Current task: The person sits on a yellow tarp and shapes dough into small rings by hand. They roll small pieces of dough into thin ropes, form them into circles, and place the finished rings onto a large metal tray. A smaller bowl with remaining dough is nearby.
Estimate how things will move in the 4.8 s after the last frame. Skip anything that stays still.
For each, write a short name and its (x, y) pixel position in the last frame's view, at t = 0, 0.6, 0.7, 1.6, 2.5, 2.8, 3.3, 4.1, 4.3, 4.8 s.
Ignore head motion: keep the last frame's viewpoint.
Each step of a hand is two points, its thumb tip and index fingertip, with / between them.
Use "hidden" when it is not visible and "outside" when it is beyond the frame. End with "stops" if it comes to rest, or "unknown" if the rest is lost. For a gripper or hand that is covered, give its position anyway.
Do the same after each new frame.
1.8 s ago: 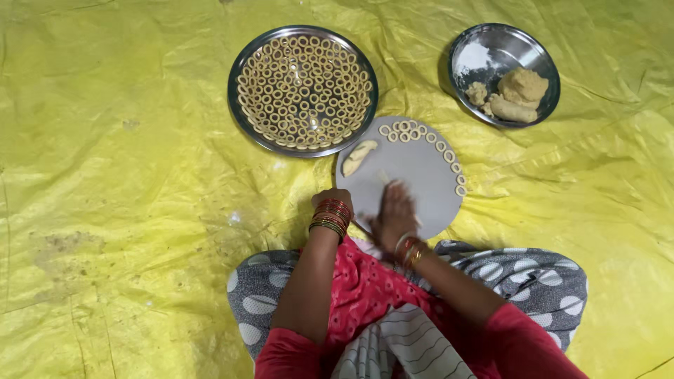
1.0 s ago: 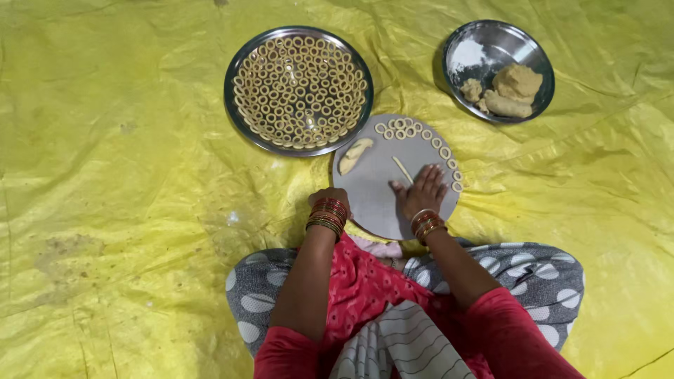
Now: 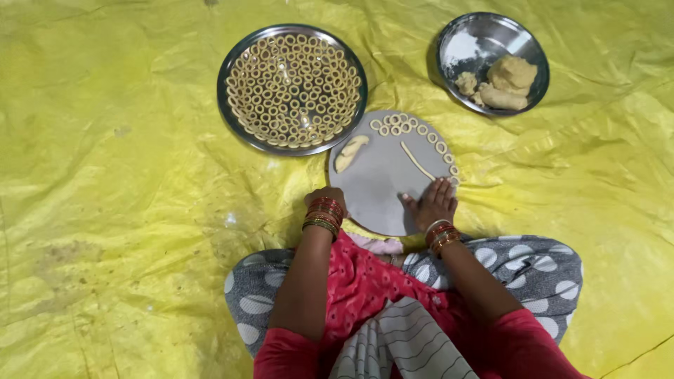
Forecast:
thin dough rope: (423, 171) (401, 185) (400, 184) (401, 175) (398, 167) stops
left hand: (350, 215)/(335, 205) (349, 214)/(335, 202) (350, 213)/(335, 202) (338, 213)/(340, 191) (376, 227)/(370, 220) (383, 229)/(379, 212) (388, 234)/(373, 211) (377, 230)/(370, 217) (372, 233)/(364, 219) (372, 222)/(356, 208)
right hand: (404, 196)/(439, 178) (390, 194)/(423, 173) (380, 204)/(413, 180) (416, 183)/(429, 171) (491, 186)/(494, 183) (472, 189)/(478, 192) (449, 187)/(470, 172) (412, 200)/(413, 191) (407, 200)/(405, 189) (436, 177)/(450, 176)

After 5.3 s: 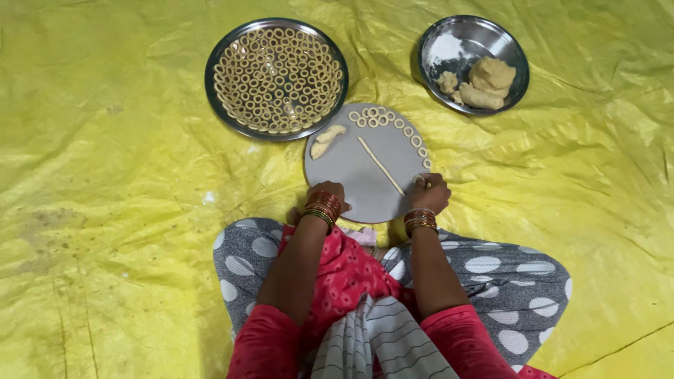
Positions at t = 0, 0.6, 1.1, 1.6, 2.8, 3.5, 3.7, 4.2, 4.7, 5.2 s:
large steel tray: (277, 79) (277, 79) (277, 79) (277, 79) (291, 91) (283, 98) (277, 105) (372, 89) (494, 156) (483, 186)
small dough ring: (421, 181) (368, 187) (363, 181) (358, 183) (358, 181) (358, 181) hidden hidden hidden hidden
small dough ring: (427, 163) (427, 163) (433, 170) (433, 171) hidden hidden (403, 170) hidden hidden hidden
pile of dough rings: (278, 80) (278, 80) (278, 80) (278, 80) (293, 91) (284, 97) (276, 104) (372, 90) (489, 154) (479, 185)
left hand: (351, 208)/(338, 199) (369, 170)/(372, 183) (371, 180)/(375, 178) (366, 184)/(368, 181) (279, 121)/(265, 110) (267, 137)/(234, 152) (253, 136)/(243, 163) (295, 139)/(301, 126) (397, 154)/(410, 147) (409, 159)/(413, 160)
right hand: (420, 180)/(423, 178) (372, 188)/(372, 177) (431, 161)/(443, 163) (428, 167)/(433, 167) (359, 101)/(362, 92) (330, 112)/(329, 113) (320, 123)/(319, 125) (399, 174)/(393, 178) (494, 137)/(511, 103) (472, 209)/(474, 193)

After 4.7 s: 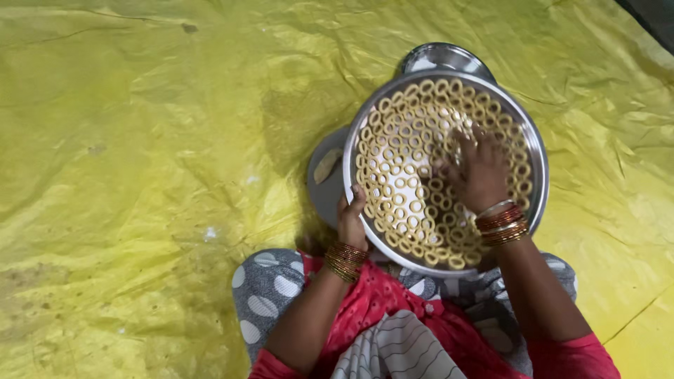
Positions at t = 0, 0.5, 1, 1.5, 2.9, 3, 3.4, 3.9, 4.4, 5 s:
large steel tray: (445, 173) (443, 195) (437, 200) (429, 203) (431, 202) stops
pile of dough rings: (441, 172) (440, 196) (427, 204) (428, 202) (425, 197) (425, 197) (421, 199) (419, 200) (415, 203) (412, 204)
right hand: (445, 163)/(457, 131) (431, 233)/(431, 216) (448, 223)/(473, 202) (485, 278)/(452, 266) (433, 280)/(415, 255) (422, 286)/(402, 260) (449, 190)/(457, 160) (432, 176)/(460, 152) (422, 202)/(430, 177) (446, 210)/(461, 183)

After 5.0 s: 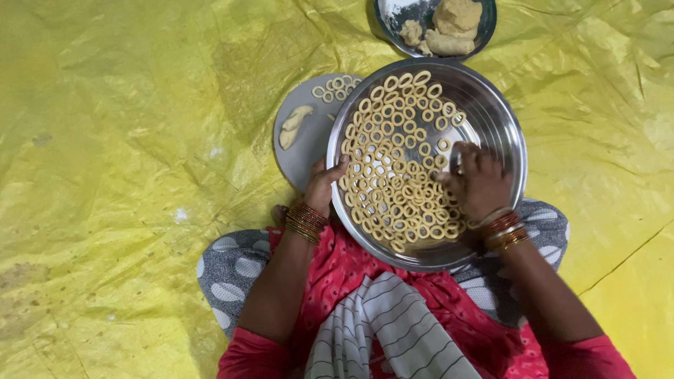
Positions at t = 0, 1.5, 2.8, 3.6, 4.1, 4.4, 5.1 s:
pile of dough rings: (402, 171) (392, 177) stops
right hand: (442, 174)/(460, 143) (411, 189)/(428, 158) (461, 149)/(457, 137) (462, 200)/(467, 192) (461, 211)/(463, 202) (465, 196)/(463, 190) (448, 100)/(457, 89)

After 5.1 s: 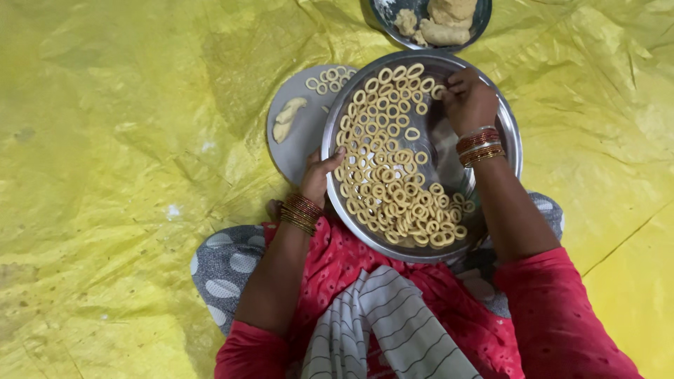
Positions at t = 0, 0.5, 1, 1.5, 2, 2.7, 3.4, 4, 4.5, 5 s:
pile of dough rings: (389, 175) (387, 173) (385, 171) (388, 172) (389, 173) (389, 175) (388, 178) (384, 177) (382, 179) (380, 189)
right hand: (444, 92)/(454, 82) (468, 190)/(473, 184) (478, 203)/(482, 193) (461, 195)/(461, 185) (422, 160)/(422, 147) (451, 111)/(451, 109) (463, 104)/(466, 94) (399, 189)/(391, 170) (366, 155)/(376, 113) (374, 213)/(365, 188)

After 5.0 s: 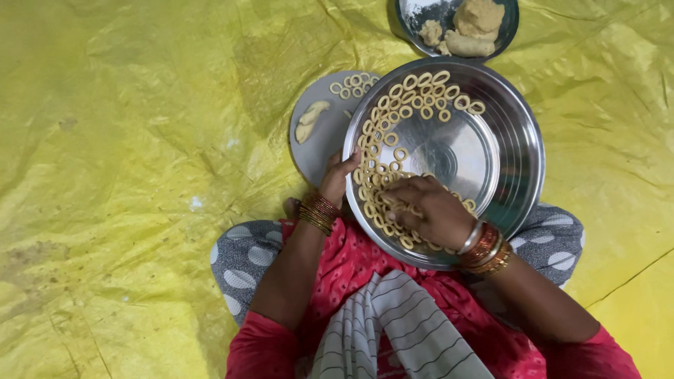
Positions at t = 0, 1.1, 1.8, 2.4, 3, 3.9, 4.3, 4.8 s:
large steel tray: (443, 163) (448, 170) (451, 170) (452, 170) (452, 170) (453, 173) stops
pile of dough rings: (400, 192) (409, 191) (409, 192) (404, 194) (403, 194) (413, 199) stops
left hand: (358, 151)/(367, 144) (365, 150)/(373, 148) (367, 151)/(375, 145) (366, 151)/(373, 143) (367, 151)/(373, 143) (371, 152)/(378, 148) (373, 153)/(380, 146) (376, 155)/(382, 150)
right hand: (394, 215)/(385, 190) (417, 135)/(423, 124) (434, 136)/(432, 115) (414, 171)/(399, 150) (417, 166)/(406, 150) (423, 150)/(423, 136) (426, 138)/(428, 125) (415, 141)/(424, 113)

